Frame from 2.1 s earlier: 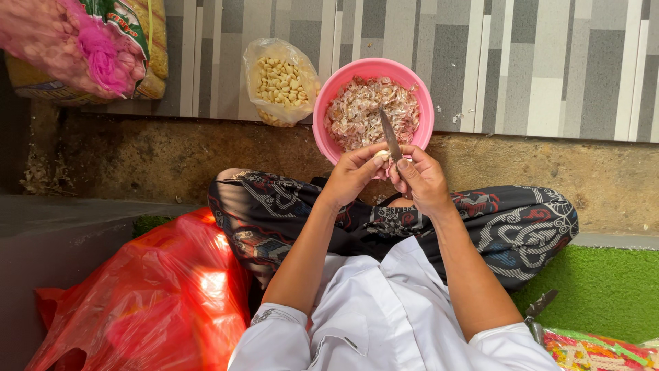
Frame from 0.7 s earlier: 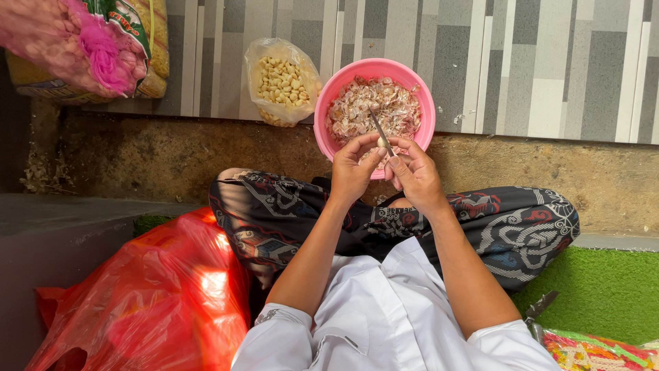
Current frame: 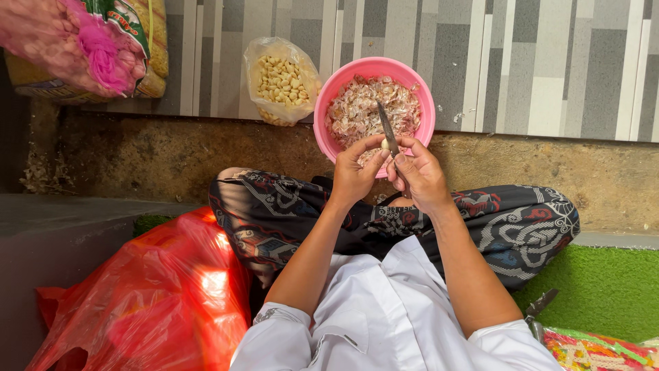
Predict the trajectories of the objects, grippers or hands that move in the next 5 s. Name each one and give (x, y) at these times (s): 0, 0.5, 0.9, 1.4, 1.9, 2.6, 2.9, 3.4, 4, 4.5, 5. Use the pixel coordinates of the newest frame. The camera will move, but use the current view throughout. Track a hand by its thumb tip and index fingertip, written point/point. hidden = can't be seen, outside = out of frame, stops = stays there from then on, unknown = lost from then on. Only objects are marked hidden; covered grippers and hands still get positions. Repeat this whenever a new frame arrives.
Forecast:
single garlic clove: (385, 145) (383, 144) (384, 143) (382, 143) (379, 145) (378, 145) (377, 146) (376, 147) (374, 150) (338, 128) hidden
left hand: (387, 153)/(386, 139) (384, 152)/(387, 137) (384, 150)/(387, 136) (382, 148)/(385, 136) (380, 148)/(384, 136) (381, 150)/(388, 133) (382, 150)/(385, 135) (377, 151)/(382, 135) (375, 150)/(379, 138) (339, 130)/(336, 122) (311, 102)/(312, 95)

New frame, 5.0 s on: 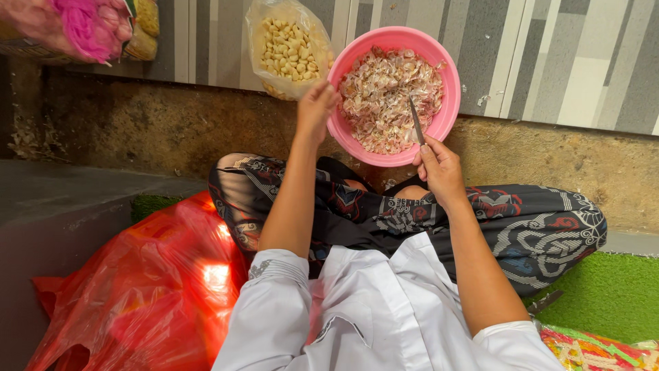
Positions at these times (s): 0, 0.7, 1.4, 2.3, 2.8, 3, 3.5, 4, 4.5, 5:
small paring knife: (418, 129) (419, 130) (418, 129) (420, 134) (425, 138) (414, 133) (411, 136) stops
garlic bulb (cluster of cloves): hidden hidden hidden (397, 120) (405, 129) (408, 133) (409, 140) (408, 140) (404, 140) (402, 142)
left hand: (331, 87)/(332, 80) (372, 126)/(372, 103) (391, 108)/(397, 98) (399, 126)/(399, 103) (391, 110)/(412, 121) (395, 113)/(420, 121) (401, 121)/(416, 130) (394, 119)/(414, 127) (385, 122)/(408, 128) (386, 121)/(408, 131)
right hand: (422, 148)/(417, 135) (421, 149)/(416, 139) (419, 151)/(413, 142) (424, 150)/(416, 138) (429, 149)/(427, 127) (427, 157)/(423, 132) (426, 160)/(420, 135) (420, 160)/(419, 135) (415, 162)/(414, 136) (416, 164)/(414, 138)

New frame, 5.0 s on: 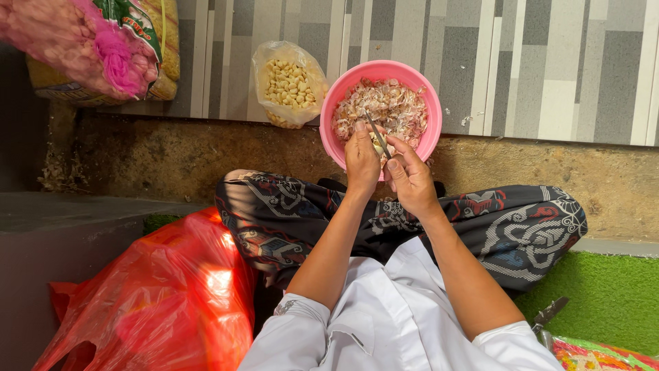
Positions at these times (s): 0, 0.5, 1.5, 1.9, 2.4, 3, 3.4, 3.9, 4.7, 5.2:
small paring knife: (380, 138) (384, 135) (392, 132) (402, 133) (393, 137) (395, 142) (395, 146) (393, 148) (403, 129) (393, 143)
left hand: (358, 125)/(382, 133) (354, 129)/(379, 132) (366, 128)/(384, 134) (389, 140)/(396, 130) (389, 140)/(393, 127) (386, 141)/(392, 129) (381, 140)/(389, 142) (384, 144)/(390, 147) (375, 140)/(382, 130) (381, 141)/(385, 130)
right hand: (389, 162)/(386, 138) (389, 158)/(386, 135) (399, 153)/(391, 134) (413, 151)/(395, 146) (400, 159)/(397, 135) (400, 162)/(398, 136) (403, 167)/(394, 144) (405, 170)/(396, 153) (410, 147)/(406, 136) (397, 161)/(392, 141)

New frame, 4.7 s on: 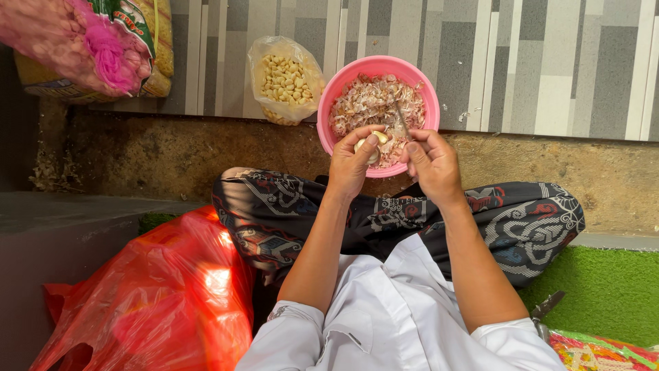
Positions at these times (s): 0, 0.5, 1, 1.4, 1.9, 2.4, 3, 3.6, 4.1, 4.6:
small paring knife: (403, 126) (393, 140) (395, 142) (397, 138) (397, 133) (396, 125) (397, 136) (403, 116) (393, 124) (393, 127)
left hand: (374, 137)/(381, 127) (380, 138)/(384, 127) (380, 142)/(388, 135) (386, 149)/(392, 137) (382, 137)/(383, 128) (383, 135)/(383, 125) (389, 142)/(389, 131) (380, 132)/(379, 121) (385, 134)/(384, 121) (384, 137)/(384, 123)
right hand: (409, 144)/(405, 133) (396, 158)/(391, 138) (399, 153)/(395, 137) (401, 148)/(400, 132) (403, 149)/(398, 129) (401, 150)/(394, 131) (403, 153)/(396, 133) (408, 143)/(406, 124) (398, 150)/(395, 128) (402, 151)/(395, 131)

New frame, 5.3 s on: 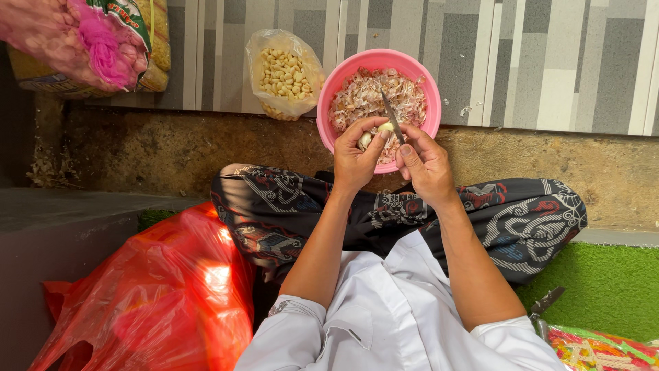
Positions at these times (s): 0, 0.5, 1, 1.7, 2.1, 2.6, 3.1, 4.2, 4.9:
small paring knife: (393, 122) (392, 121) (393, 120) (393, 119) (389, 124) (388, 124) (387, 122) (398, 117) (404, 112)
right hand: (403, 147)/(396, 126) (401, 147)/(395, 128) (402, 146)/(395, 126) (400, 145)/(399, 122) (399, 148)/(392, 129) (398, 150)/(390, 129) (398, 148)/(390, 129) (405, 143)/(407, 117) (408, 137)/(406, 123)

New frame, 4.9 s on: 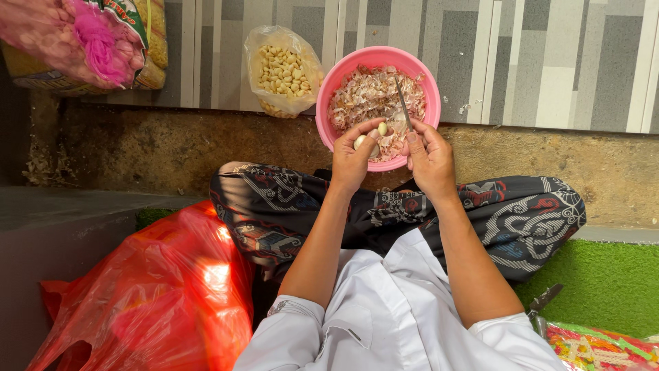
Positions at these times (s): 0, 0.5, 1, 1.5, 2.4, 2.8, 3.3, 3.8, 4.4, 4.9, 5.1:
small paring knife: (405, 110) (392, 125) (378, 139) (382, 135) (397, 130) (395, 137) (390, 138) (390, 139) (405, 147) (399, 145) (395, 151)
garlic bulb (cluster of cloves): (364, 141) (288, 94) (362, 136) (375, 144) (375, 143) (371, 143) (369, 148) (371, 150) (384, 157) (369, 153) (367, 153)
left hand: (376, 132)/(382, 121) (280, 76)/(283, 73) (361, 135)/(372, 114) (391, 148)/(393, 127) (390, 137)/(392, 127) (385, 138)/(386, 128) (388, 139)/(388, 133) (389, 141)/(389, 140) (402, 150)/(400, 142) (388, 145)/(391, 135) (389, 150)/(390, 142)
right hand: (408, 136)/(406, 121) (409, 144)/(408, 129) (393, 156)/(387, 131) (397, 158)/(389, 137) (404, 153)/(401, 135) (399, 159)/(398, 133) (395, 161)/(400, 133) (395, 161)/(400, 137) (409, 155)/(408, 141) (404, 160)/(400, 147) (401, 166)/(397, 151)

